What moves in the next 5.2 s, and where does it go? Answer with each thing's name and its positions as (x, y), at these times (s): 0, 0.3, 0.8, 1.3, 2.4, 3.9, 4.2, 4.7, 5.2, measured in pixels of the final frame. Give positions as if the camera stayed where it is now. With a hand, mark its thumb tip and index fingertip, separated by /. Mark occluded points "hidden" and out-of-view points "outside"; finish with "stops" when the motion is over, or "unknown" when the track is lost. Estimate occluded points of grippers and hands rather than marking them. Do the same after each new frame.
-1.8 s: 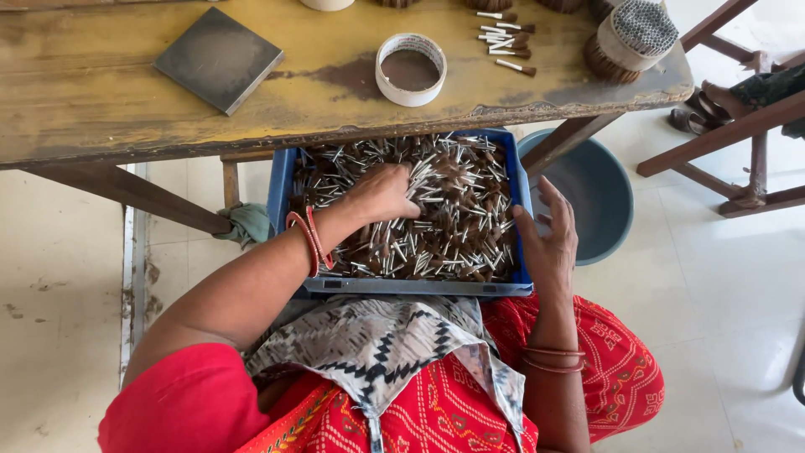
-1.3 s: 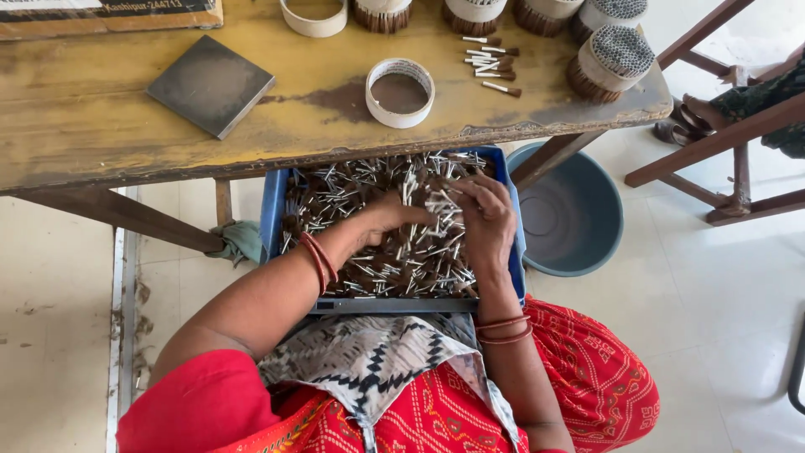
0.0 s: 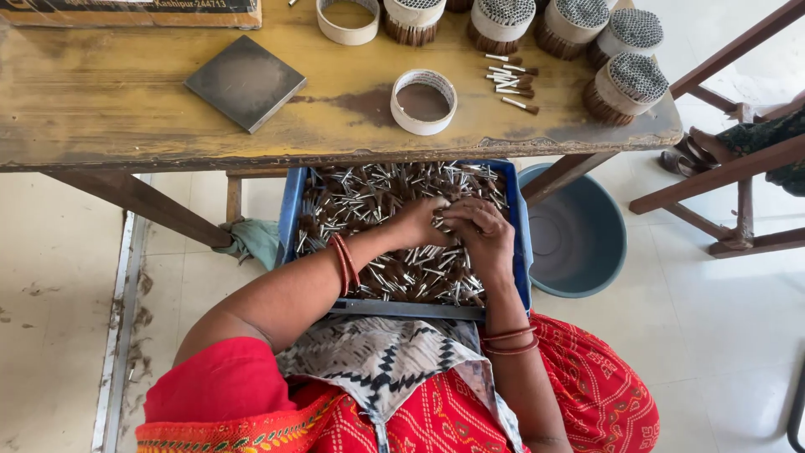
bunch of small brown brushes with white handles: (441, 219) (436, 211) (446, 213) (449, 195) (448, 211) (444, 202) (439, 199) (440, 205) (432, 217)
left hand: (451, 245)/(452, 210) (452, 188)/(462, 212) (459, 240)/(457, 213) (460, 213)/(453, 184) (462, 232)/(457, 206) (452, 228)/(442, 206) (443, 178)/(456, 197) (453, 229)/(447, 215) (451, 207)/(456, 199)
right hand: (452, 223)/(449, 212) (458, 211)/(460, 197) (459, 216)/(456, 202) (466, 207)/(472, 192) (471, 213)/(465, 202) (460, 215)/(454, 201) (443, 223)/(446, 207) (457, 221)/(450, 208) (420, 241)/(457, 175)

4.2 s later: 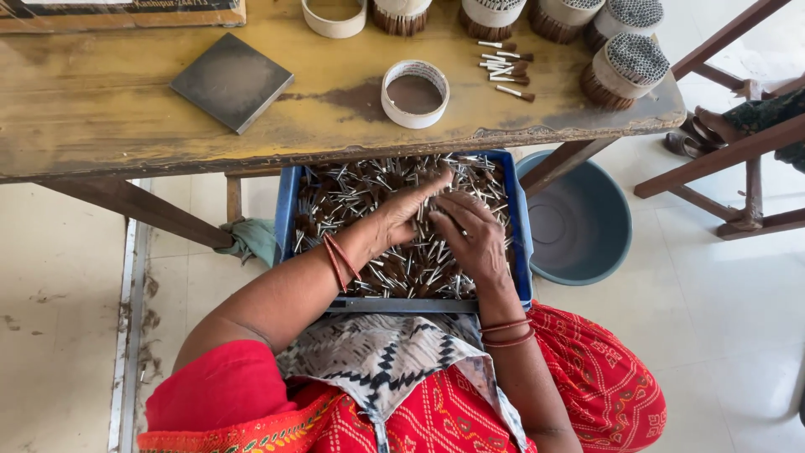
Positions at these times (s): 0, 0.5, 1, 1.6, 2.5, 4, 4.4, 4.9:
bunch of small brown brushes with white handles: (431, 191) (434, 197) (427, 209) (432, 210) (432, 184) (437, 191) (435, 190) (426, 176)
left hand: (436, 169)/(449, 188) (448, 221)/(443, 207) (445, 198)/(451, 191) (448, 222)/(461, 197) (449, 185)/(447, 172) (441, 215)/(435, 189) (433, 206)/(442, 189) (448, 190)/(445, 174)
right hand: (436, 216)/(438, 199) (451, 213)/(443, 199) (413, 234)/(448, 167) (415, 236)/(433, 172) (454, 204)/(450, 193) (441, 208)/(438, 192) (438, 211)/(433, 200) (466, 201)/(462, 187)

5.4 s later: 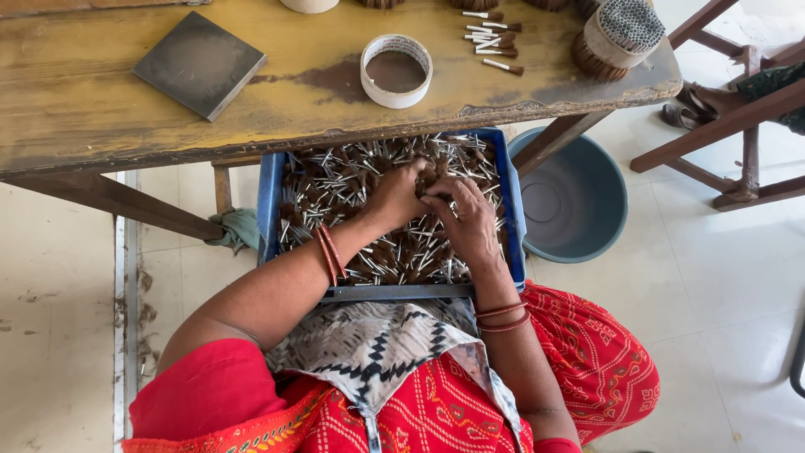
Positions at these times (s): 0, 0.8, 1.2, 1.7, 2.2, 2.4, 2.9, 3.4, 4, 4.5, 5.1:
bunch of small brown brushes with white handles: (429, 177) (422, 160) (420, 171) (412, 168) (418, 208) (416, 206) (424, 179) (423, 164) (429, 168) (419, 191) (406, 172)
left hand: (436, 206)/(428, 164) (435, 184)/(437, 168) (435, 166)/(436, 156) (431, 166)/(431, 151) (440, 224)/(454, 207) (441, 206)/(453, 188) (430, 205)/(424, 165) (434, 188)/(429, 181) (439, 197)/(437, 158) (435, 181)/(439, 166) (423, 161)/(424, 158)
right hand: (427, 200)/(432, 189) (425, 200)/(424, 176) (449, 189)/(443, 180) (466, 178)/(460, 176) (407, 232)/(417, 172) (397, 241)/(424, 159) (421, 201)/(422, 177) (427, 197)/(427, 182) (438, 187)/(442, 170) (398, 224)/(430, 155) (404, 225)/(417, 168)

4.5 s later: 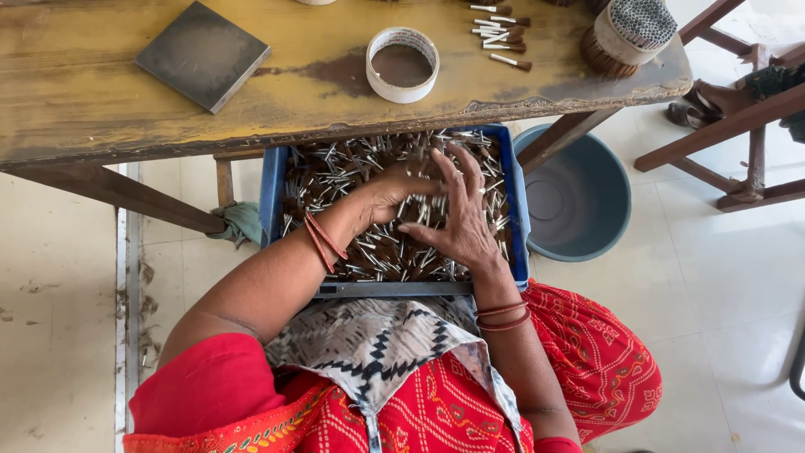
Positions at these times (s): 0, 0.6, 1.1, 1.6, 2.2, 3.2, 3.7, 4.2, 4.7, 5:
bunch of small brown brushes with white handles: (424, 189) (411, 170) (412, 161) (429, 199) (431, 175) (429, 194) (431, 194) (433, 199) (445, 179) (443, 179)
left hand: (440, 179)/(444, 164) (428, 159)/(429, 156) (428, 154)/(435, 155) (450, 203)/(461, 177) (450, 184)/(446, 175) (451, 195)/(457, 179) (445, 221)/(457, 195) (448, 212)/(459, 182) (452, 199)/(458, 147) (455, 209)/(452, 173)
right hand: (403, 222)/(437, 153) (409, 222)/(423, 165) (430, 206)/(425, 190) (408, 220)/(432, 160) (466, 184)/(466, 176) (410, 227)/(450, 148) (416, 222)/(427, 163) (419, 219)/(432, 161) (466, 182)/(469, 162) (508, 175)/(495, 173)

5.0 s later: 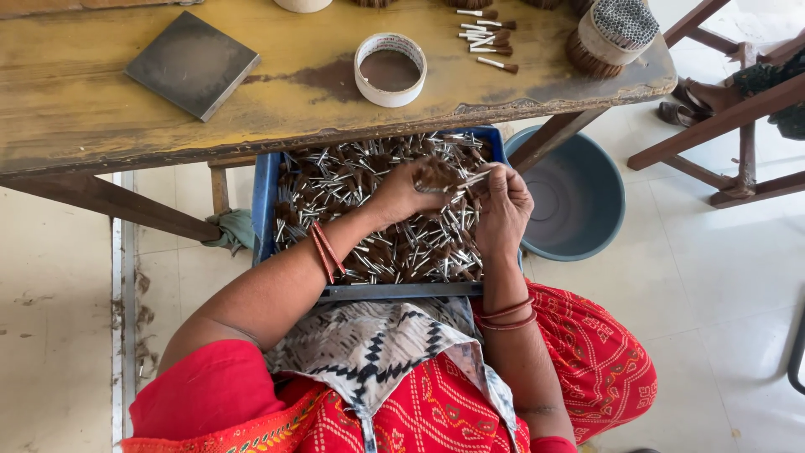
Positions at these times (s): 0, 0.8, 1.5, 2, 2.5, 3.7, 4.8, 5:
bunch of small brown brushes with white handles: (436, 177) (421, 172) (424, 191) (424, 206) (428, 202) (426, 201) (428, 186) (423, 204)
left hand: (449, 207)/(446, 171) (439, 177)/(442, 165) (441, 202)/(448, 185) (444, 208)/(452, 192) (451, 204)/(454, 184) (444, 215)/(455, 184) (448, 203)/(453, 183) (441, 218)/(449, 184)
right hand: (501, 171)/(488, 170) (477, 175)/(483, 168) (401, 239)/(426, 157) (399, 240)/(416, 166) (400, 229)/(420, 164) (407, 223)/(422, 161) (437, 194)/(461, 144) (402, 226)/(415, 162)

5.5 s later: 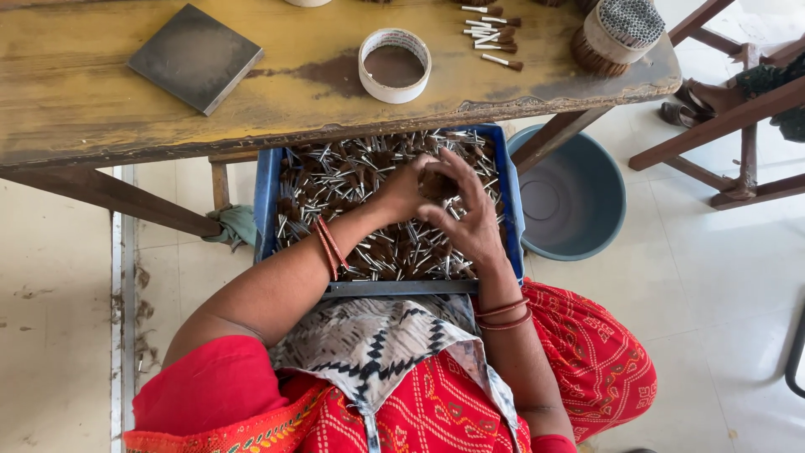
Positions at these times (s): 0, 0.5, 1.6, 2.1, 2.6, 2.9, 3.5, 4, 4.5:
bunch of small brown brushes with white handles: (436, 185) (448, 195) (432, 176) (435, 165) (458, 187) (442, 190) (432, 168) (437, 175) (443, 187)
left hand: (439, 213)/(439, 171) (449, 210)/(456, 133) (446, 202)/(447, 187) (451, 183)/(452, 155) (451, 216)/(474, 159) (446, 208)/(457, 176) (453, 175)/(450, 159) (442, 192)/(444, 177) (454, 204)/(457, 181)
right hand: (420, 214)/(446, 150) (439, 193)/(441, 176) (439, 195)/(439, 183) (464, 180)/(467, 164) (464, 177)/(463, 172) (456, 183)/(457, 176) (464, 178)/(471, 173) (431, 203)/(433, 191) (465, 181)/(469, 169)

